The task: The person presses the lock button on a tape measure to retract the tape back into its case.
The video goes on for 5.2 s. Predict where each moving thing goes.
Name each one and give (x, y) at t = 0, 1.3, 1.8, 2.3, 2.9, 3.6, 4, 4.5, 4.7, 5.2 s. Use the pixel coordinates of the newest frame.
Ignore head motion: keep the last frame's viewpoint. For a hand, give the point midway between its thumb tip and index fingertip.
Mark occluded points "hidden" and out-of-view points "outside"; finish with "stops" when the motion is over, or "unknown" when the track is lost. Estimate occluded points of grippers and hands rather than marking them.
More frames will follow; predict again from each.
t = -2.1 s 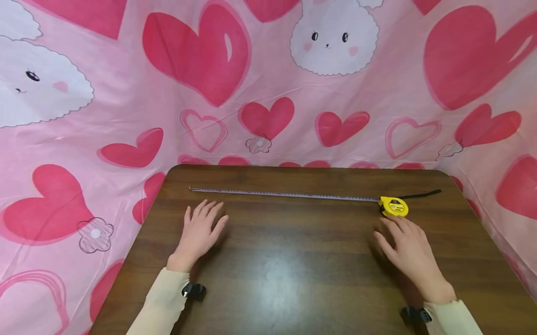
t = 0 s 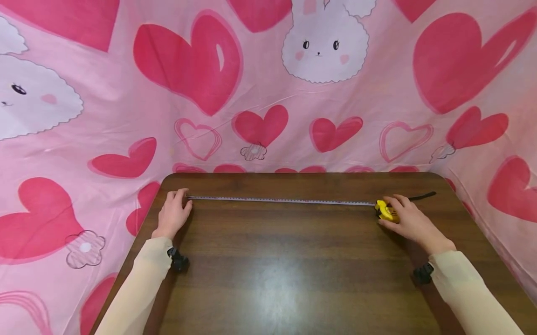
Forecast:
yellow tape measure: (387, 210) (387, 212) (391, 215) (396, 217) (400, 222) (401, 222) (399, 221) (397, 221) stops
left hand: (185, 197) (183, 207) (182, 212) stops
right hand: (384, 212) (383, 215) (387, 224) (393, 227) (396, 232) (398, 232) (394, 226) (394, 220) stops

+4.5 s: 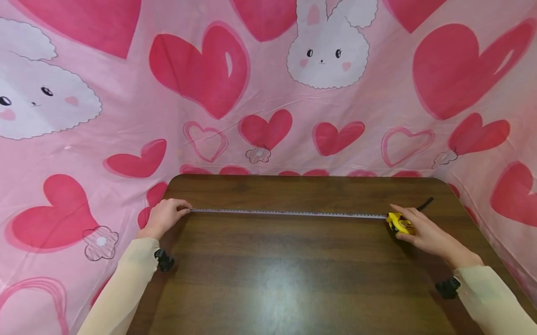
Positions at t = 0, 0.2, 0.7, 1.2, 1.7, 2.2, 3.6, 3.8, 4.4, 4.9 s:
yellow tape measure: (399, 222) (399, 224) (396, 222) (394, 222) (392, 222) (391, 222) stops
left hand: (188, 212) (188, 212) (190, 213) (192, 213) (195, 213) (195, 213) (199, 211) (199, 211) (200, 214) (202, 215)
right hand: (396, 223) (396, 224) (393, 224) (392, 223) (390, 222) (388, 222) (384, 224) stops

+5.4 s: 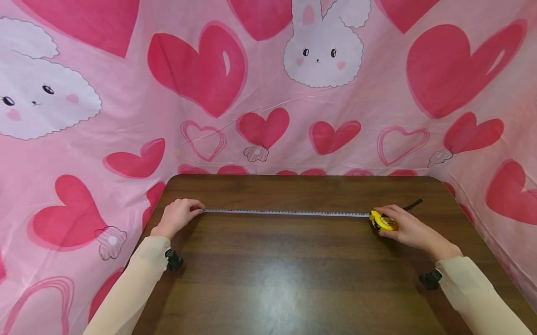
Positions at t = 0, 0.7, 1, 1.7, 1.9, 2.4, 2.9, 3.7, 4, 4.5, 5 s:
yellow tape measure: (382, 221) (381, 221) (380, 222) (378, 222) (377, 222) (375, 222) (374, 222) (373, 222) (371, 221) (368, 222) (365, 221)
right hand: (380, 224) (378, 223) (377, 224) (376, 224) (375, 225) (372, 224) (372, 224) (369, 224) (368, 224) (365, 223) (362, 223)

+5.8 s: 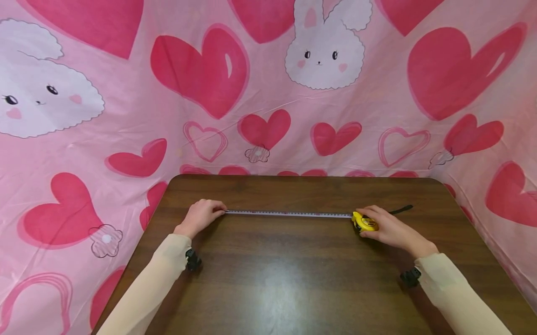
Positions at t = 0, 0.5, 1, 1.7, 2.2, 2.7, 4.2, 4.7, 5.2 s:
yellow tape measure: (364, 222) (362, 222) (361, 222) (359, 221) (358, 222) (357, 222) (353, 223) stops
left hand: (225, 213) (227, 214) (230, 214) (235, 214) (236, 215) (238, 215) (245, 215) (247, 215) (250, 215)

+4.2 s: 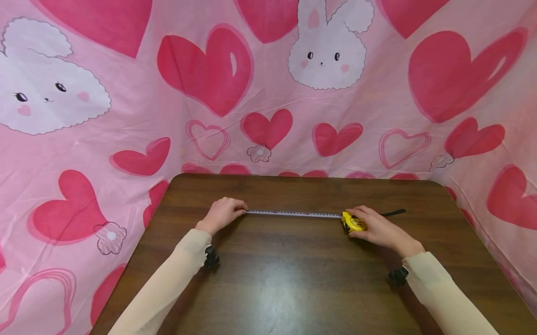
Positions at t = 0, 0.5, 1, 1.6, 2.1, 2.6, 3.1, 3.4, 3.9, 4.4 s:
yellow tape measure: (353, 222) (352, 222) (350, 221) (349, 222) (348, 223) (346, 223) (344, 223) (342, 223) stops
left hand: (246, 213) (248, 213) (250, 213) (253, 214) (253, 215) (255, 215) (256, 215) stops
right hand: (349, 225) (348, 225) (347, 225) (345, 225) (344, 226) (341, 226) (339, 226) (339, 226) stops

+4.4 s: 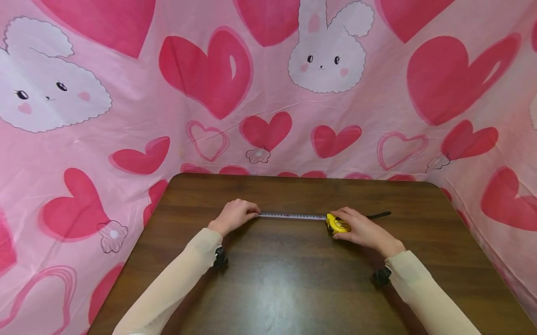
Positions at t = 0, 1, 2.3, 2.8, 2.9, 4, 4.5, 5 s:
yellow tape measure: (337, 224) (333, 224) (327, 225) (324, 224) (323, 224) (320, 226) stops
left hand: (259, 217) (260, 216) (265, 218) (267, 219) (267, 219) (271, 220) (274, 221) (276, 222)
right hand: (333, 227) (328, 227) (322, 228) (319, 228) (318, 228) (314, 230) stops

